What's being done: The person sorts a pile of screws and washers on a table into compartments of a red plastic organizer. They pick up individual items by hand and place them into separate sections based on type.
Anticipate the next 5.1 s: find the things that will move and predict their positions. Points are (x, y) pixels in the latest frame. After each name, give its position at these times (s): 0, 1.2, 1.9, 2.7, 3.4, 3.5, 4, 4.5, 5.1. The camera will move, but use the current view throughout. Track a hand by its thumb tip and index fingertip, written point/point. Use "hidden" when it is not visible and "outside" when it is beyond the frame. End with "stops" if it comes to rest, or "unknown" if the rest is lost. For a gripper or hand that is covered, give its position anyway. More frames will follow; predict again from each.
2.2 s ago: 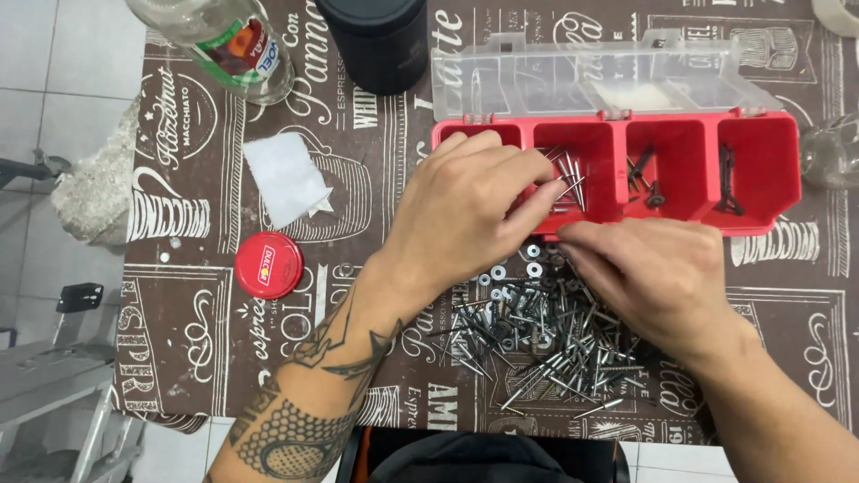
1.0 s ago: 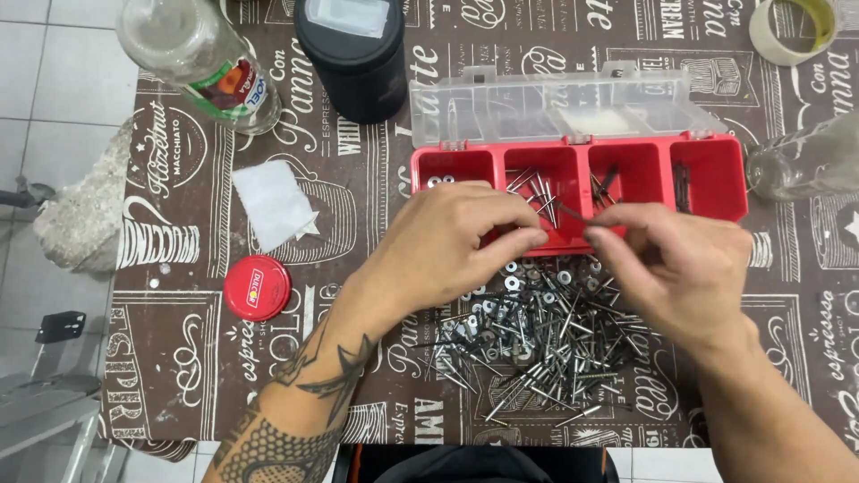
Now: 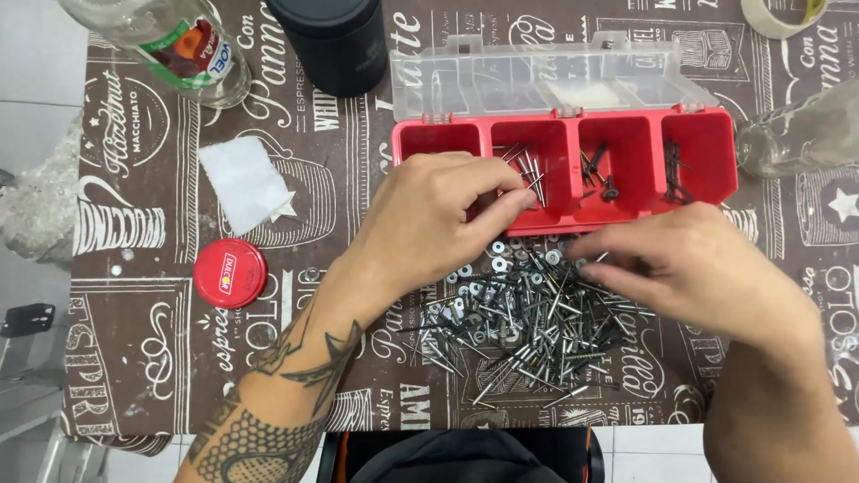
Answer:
thin dark screw: hidden (619, 324) (658, 274) hidden hidden hidden hidden hidden hidden
left hand: (529, 201)/(523, 207) (572, 260)/(547, 276) (608, 323)/(601, 315) (572, 236)/(567, 251) (563, 223)/(559, 242) (567, 223)/(563, 243) (561, 214)/(557, 234) (560, 212)/(551, 232) (562, 218)/(560, 232)
right hand: (586, 280)/(572, 258) (629, 342)/(633, 332) (706, 275)/(734, 241) (668, 264)/(665, 237) (596, 248)/(595, 233) (595, 247)/(590, 234) (660, 286)/(655, 269) (617, 328)/(580, 291) (665, 326)/(665, 316)

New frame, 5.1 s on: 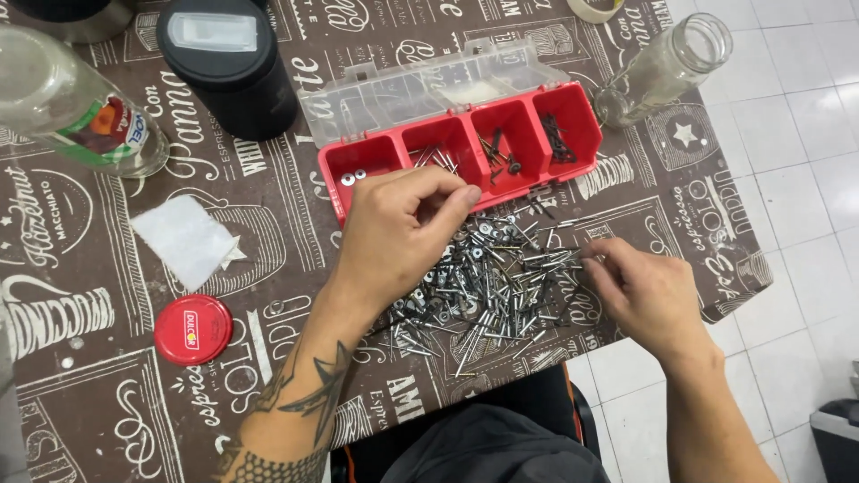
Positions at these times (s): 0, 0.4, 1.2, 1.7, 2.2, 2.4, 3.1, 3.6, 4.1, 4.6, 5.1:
short dark screw: hidden hidden hidden (480, 184) (514, 160) (551, 128) (543, 121) hidden hidden hidden hidden
left hand: (476, 193)/(478, 205) (483, 204)/(485, 218) (482, 197)/(483, 209) (454, 177)/(468, 185) (473, 196)/(477, 171) (477, 239)/(468, 243) (504, 300)/(505, 270) (491, 286)/(479, 289) (469, 184)/(471, 178) (446, 178)/(446, 174) (446, 179)/(448, 177)
right hand: (590, 266)/(588, 258) (582, 294)/(577, 292) (579, 315)/(588, 317) (486, 189)/(488, 177) (521, 153)/(524, 149) (554, 133)/(567, 138) (544, 121)/(566, 152) (512, 148)/(514, 141) (511, 174)/(498, 181) (486, 224)/(476, 213) (450, 264)/(437, 254)

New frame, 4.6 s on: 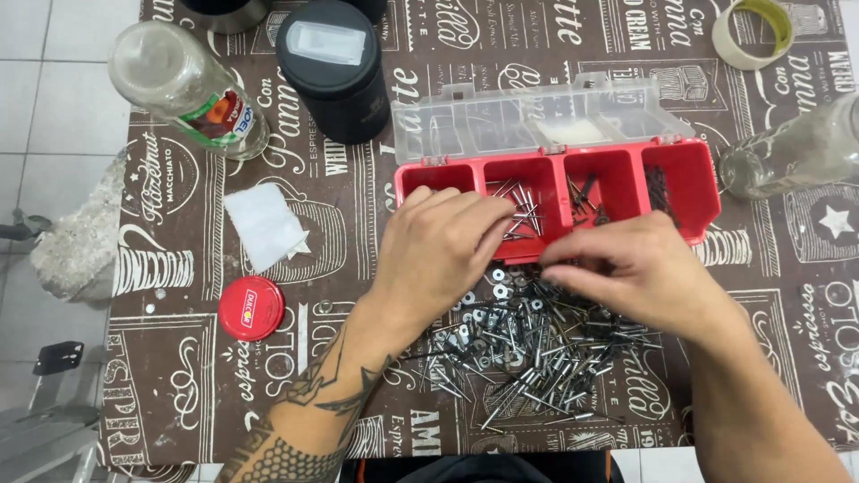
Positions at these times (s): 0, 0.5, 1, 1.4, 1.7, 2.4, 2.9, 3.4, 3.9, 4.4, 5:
silver blind rivet: hidden hidden hidden hidden hidden hidden hidden hidden hidden (575, 236) (561, 214)
left hand: (514, 223)/(515, 219) (514, 224)/(516, 223) (524, 233)/(532, 224) (533, 255)/(545, 239) (531, 240)/(540, 231) (523, 226)/(521, 227) (530, 239)/(523, 257) (528, 233)/(521, 252) (533, 235)/(526, 250) (547, 266)/(546, 260) (522, 239)/(524, 238)
right hand: (547, 280)/(540, 265) (499, 311)/(488, 295) (496, 308)/(505, 314) (526, 267)/(538, 254) (649, 187)/(631, 160) (563, 254)/(558, 243) (562, 370)/(552, 347) (559, 358)/(574, 350) (564, 337)/(591, 347) (576, 245)/(566, 238) (576, 242)/(553, 214)

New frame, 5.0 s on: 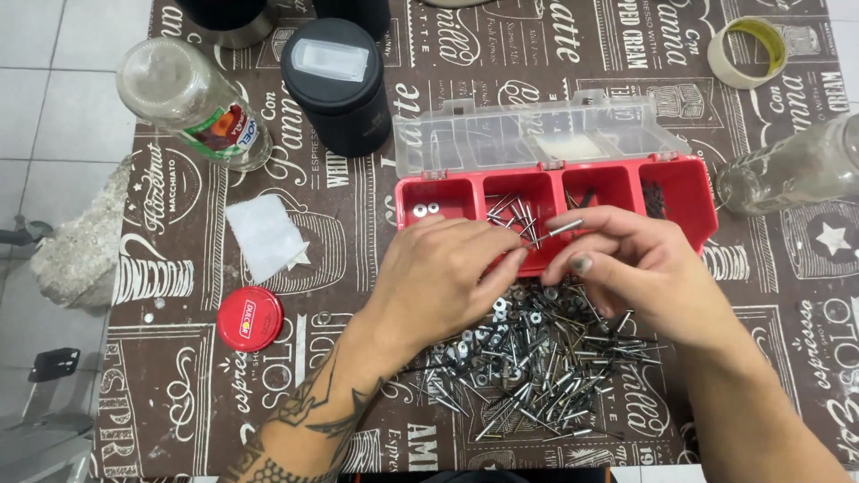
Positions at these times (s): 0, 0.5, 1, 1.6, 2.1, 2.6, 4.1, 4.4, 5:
left hand: (520, 255)/(522, 254) (533, 252)/(503, 248) (541, 274)/(542, 273) (517, 247)/(504, 252) (529, 249)/(495, 255) (528, 245)/(495, 258) (558, 317)/(549, 314) (534, 348)/(491, 321) (526, 336)/(497, 325)
right hand: (574, 259)/(551, 230) (546, 385)/(537, 370) (528, 323)/(518, 320) (580, 247)/(572, 210) (535, 317)/(537, 303) (528, 314)/(543, 310) (575, 241)/(572, 229) (599, 203)/(603, 180) (579, 226)/(581, 190)

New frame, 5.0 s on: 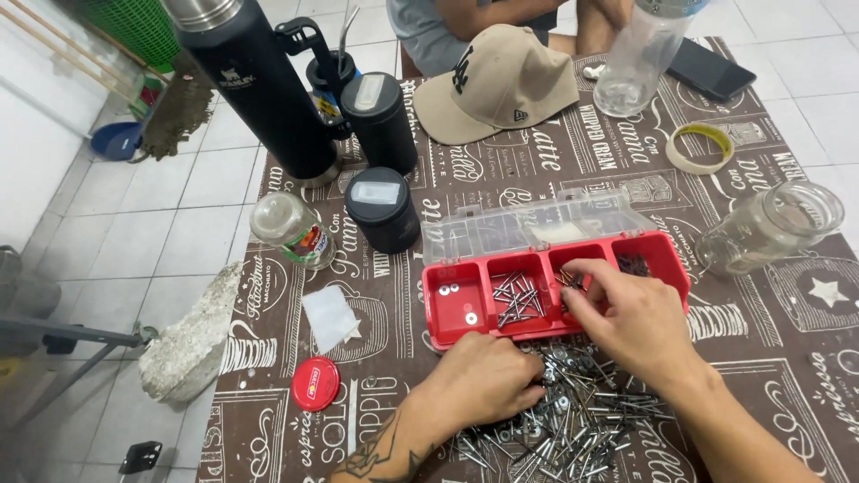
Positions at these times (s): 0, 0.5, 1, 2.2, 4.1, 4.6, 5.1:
small dark screw: hidden hidden (532, 321) (577, 278) hidden hidden hidden
left hand: (540, 391)/(515, 383) (529, 383)/(514, 393) (535, 363)/(542, 360) (530, 328)/(534, 322) (535, 316)/(537, 302) (524, 334)/(528, 329) (513, 345)/(501, 307)
right hand: (569, 293)/(566, 266) (554, 308)/(549, 277) (544, 329)/(533, 320) (585, 285)/(584, 274) (562, 319)/(571, 284) unknown

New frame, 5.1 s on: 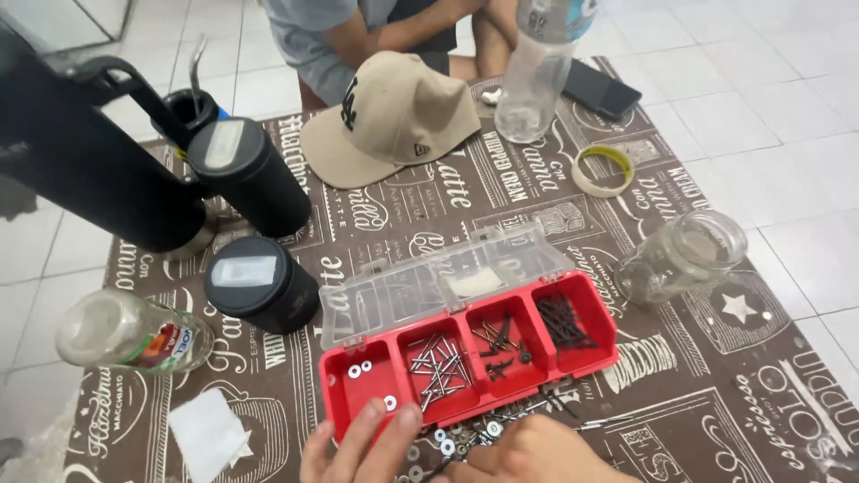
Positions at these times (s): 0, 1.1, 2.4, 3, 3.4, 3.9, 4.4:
brass-colored screw: hidden hidden hidden hidden (477, 448) (484, 419) (501, 364)
left hand: (436, 465)/(418, 412) (464, 473)/(442, 428) (462, 439)/(454, 429) (459, 443)/(453, 434) (441, 437)/(451, 427) (460, 457)/(461, 435) (445, 431)/(447, 414)
right hand: (472, 477)/outside outside/(477, 478) (486, 460)/(498, 462) (499, 474)/(502, 471) (484, 458)/(476, 454) (487, 427)/(481, 425) (519, 365)/(508, 360)

